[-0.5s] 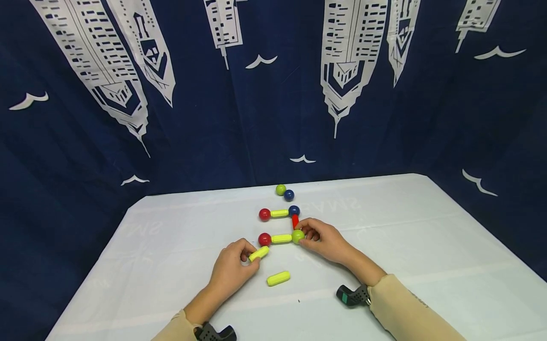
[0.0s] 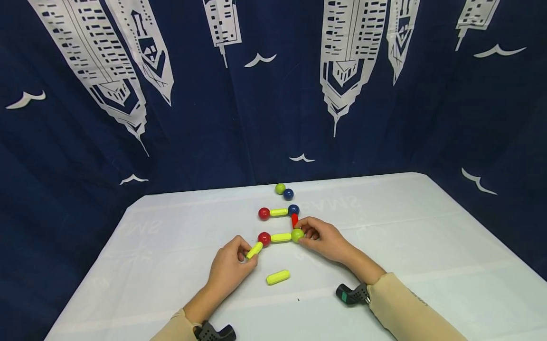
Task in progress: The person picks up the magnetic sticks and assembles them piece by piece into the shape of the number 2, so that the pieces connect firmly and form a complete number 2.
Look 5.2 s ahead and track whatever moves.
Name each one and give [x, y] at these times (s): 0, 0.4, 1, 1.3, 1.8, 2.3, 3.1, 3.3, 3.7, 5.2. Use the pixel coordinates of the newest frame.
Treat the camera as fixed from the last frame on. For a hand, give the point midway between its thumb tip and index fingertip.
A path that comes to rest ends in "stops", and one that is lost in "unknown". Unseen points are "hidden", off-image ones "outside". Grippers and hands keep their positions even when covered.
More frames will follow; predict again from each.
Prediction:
yellow magnetic stick: [255, 250] [259, 252] [266, 253] stops
left hand: [260, 254] [267, 256] [271, 259] [271, 259] [271, 259] [265, 238] [270, 235] stops
right hand: [303, 235] [303, 234] [302, 234] [302, 234] [303, 233] [303, 232] [307, 214] [306, 201] [305, 187] [297, 196]

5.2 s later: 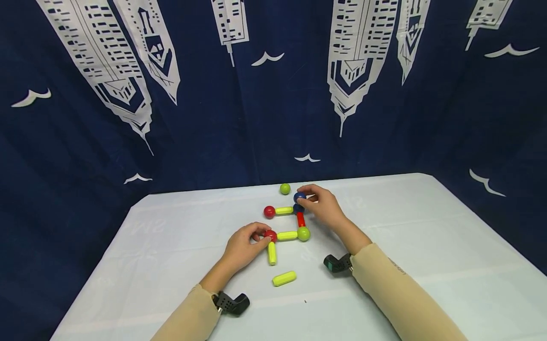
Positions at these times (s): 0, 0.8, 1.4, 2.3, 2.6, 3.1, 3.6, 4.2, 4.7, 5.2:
yellow magnetic stick: [285, 278] [285, 278] [285, 278] [285, 278] [285, 278] [286, 280] [290, 280] [293, 265] stops
blue magnetic ball: [300, 198] [281, 261] [277, 269] stops
right hand: [303, 197] [286, 262] [281, 268] [279, 268] [286, 268] [293, 275] [299, 279] [302, 266] stops

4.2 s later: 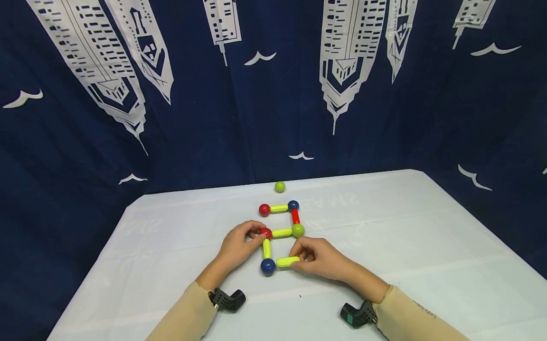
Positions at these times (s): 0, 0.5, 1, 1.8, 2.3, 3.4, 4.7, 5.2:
lime green magnetic ball: [279, 187] [279, 187] [279, 187] [279, 187] [279, 187] [280, 187] [293, 207] [301, 249]
right hand: [297, 262] [296, 263] [295, 264] [298, 240] [299, 195] [282, 185] [294, 205] [301, 247]

